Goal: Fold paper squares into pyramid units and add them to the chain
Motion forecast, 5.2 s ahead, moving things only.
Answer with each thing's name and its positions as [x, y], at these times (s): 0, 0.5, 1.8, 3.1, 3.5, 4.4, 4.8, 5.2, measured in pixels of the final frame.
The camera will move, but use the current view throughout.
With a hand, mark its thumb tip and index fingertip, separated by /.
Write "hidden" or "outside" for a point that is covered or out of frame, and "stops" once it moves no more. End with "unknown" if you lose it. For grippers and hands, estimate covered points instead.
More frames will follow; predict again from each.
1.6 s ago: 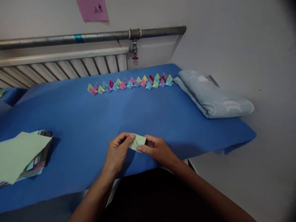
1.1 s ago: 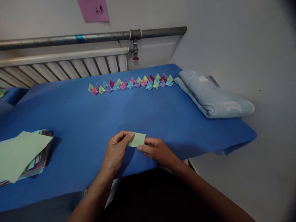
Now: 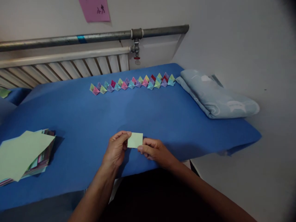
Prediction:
left hand: [133, 131]/[129, 135] [139, 133]/[139, 139] [134, 148]/[137, 144] [135, 148]/[141, 145] [136, 147]/[140, 146] [135, 145]/[140, 139] [134, 143]/[136, 142] [134, 141]/[133, 145]
right hand: [139, 147]/[142, 152] [149, 136]/[149, 140] [145, 149]/[140, 144] [145, 146]/[139, 146] [146, 146]/[141, 144] [144, 141]/[142, 143] stops

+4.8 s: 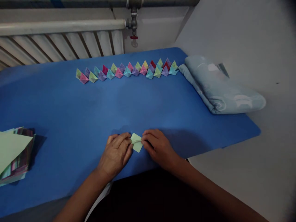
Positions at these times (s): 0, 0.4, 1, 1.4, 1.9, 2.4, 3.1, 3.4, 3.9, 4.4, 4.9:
left hand: [131, 143]/[134, 142] [131, 141]/[130, 144] [131, 140]/[130, 144] [130, 140]/[129, 142] [128, 141]/[132, 136] [136, 142]/[137, 143] [134, 139]/[129, 139] [136, 139]/[127, 141] [133, 137]/[135, 140] [133, 146]/[136, 142] [132, 145]/[134, 143]
right hand: [143, 139]/[141, 142] [143, 138]/[142, 142] [143, 136]/[142, 141] [142, 136]/[143, 140] [141, 137]/[145, 139] [145, 137]/[149, 136] [150, 135]/[150, 133] [140, 142]/[140, 144] [140, 137]/[138, 137] [142, 143]/[137, 140] [143, 140]/[139, 140]

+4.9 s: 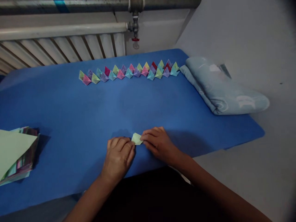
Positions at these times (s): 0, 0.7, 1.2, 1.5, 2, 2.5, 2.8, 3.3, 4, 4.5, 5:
left hand: [134, 145]/[135, 143] [135, 142]/[136, 142] [134, 144]/[137, 142] [135, 144]/[139, 141] [135, 144]/[140, 143] [135, 140]/[138, 136] [135, 137]/[136, 133] [135, 135]/[136, 130] [135, 134]/[135, 129] [136, 139]/[138, 135] [137, 138]/[138, 136]
right hand: [144, 140]/[140, 141] [144, 139]/[142, 141] [146, 140]/[142, 141] [145, 141]/[141, 142] [144, 142]/[140, 141] [144, 137]/[142, 140] [143, 136]/[143, 139] [144, 135]/[143, 139] [144, 135]/[144, 139] [142, 135]/[144, 138] [146, 133]/[148, 136]

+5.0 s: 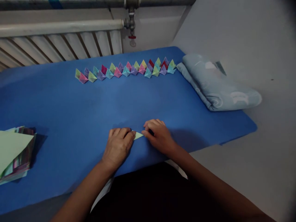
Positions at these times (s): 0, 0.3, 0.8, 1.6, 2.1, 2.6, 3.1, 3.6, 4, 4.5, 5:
light green folded paper: [137, 136] [135, 135] [132, 136] [132, 136] [134, 135] [134, 135] [136, 137] [133, 138] [135, 108] [127, 104] [126, 104]
left hand: [134, 135]/[135, 133] [133, 136]/[134, 134] [131, 138]/[135, 134] [131, 139]/[134, 136] [130, 139]/[135, 134] [129, 138]/[133, 126] [133, 135]/[133, 133] [133, 135]/[134, 130] [135, 106]/[129, 104] [127, 99]/[125, 106] [124, 99]/[124, 106]
right hand: [143, 129]/[146, 132] [139, 136]/[137, 138] [138, 135]/[136, 138] [136, 135]/[134, 137] [139, 134]/[141, 135] [143, 133]/[144, 132] [145, 132]/[146, 131] [147, 130]/[147, 130] [133, 108]/[137, 109] [126, 102]/[130, 105] [127, 98]/[126, 104]

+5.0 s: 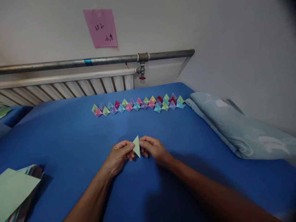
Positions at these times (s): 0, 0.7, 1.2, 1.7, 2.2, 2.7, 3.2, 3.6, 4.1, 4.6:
light green folded paper: [137, 147] [137, 147] [141, 148] [138, 147] [136, 147] [136, 145] [139, 146] [142, 152] stops
left hand: [136, 143]/[134, 148] [137, 144]/[134, 149] [139, 145]/[137, 146] [138, 150]/[137, 146] [135, 146]/[135, 144] [139, 147]/[134, 143] [143, 151]/[140, 149] [145, 153]/[142, 160] [145, 153]/[142, 161] [145, 155]/[141, 163]
right hand: [139, 142]/[137, 145] [140, 143]/[137, 145] [141, 147]/[141, 146] [140, 148]/[139, 148] [140, 145]/[137, 144] [142, 146]/[137, 144] [140, 145]/[141, 146] [141, 145]/[142, 147] [140, 145]/[142, 149] [140, 143]/[145, 151]

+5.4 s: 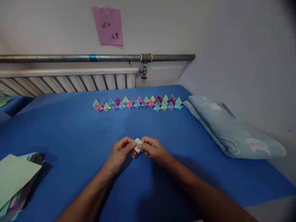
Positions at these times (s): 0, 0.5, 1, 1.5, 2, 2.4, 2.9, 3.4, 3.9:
light green folded paper: [138, 145] [139, 153] [144, 195] [145, 193] stops
left hand: [138, 141]/[137, 147] [140, 151]/[134, 155] [137, 198]/[146, 195] [143, 200]/[145, 192] [142, 197]/[145, 194] [142, 195]/[145, 193] [142, 189]/[141, 193] [141, 186]/[139, 193] [141, 187]/[139, 191]
right hand: [138, 145]/[142, 149] [140, 152]/[140, 148] [149, 191]/[144, 194] [150, 199]/[145, 190] [152, 200]/[146, 192] [151, 194]/[149, 194] [149, 187]/[151, 192] [149, 184]/[153, 192] [149, 190]/[145, 188]

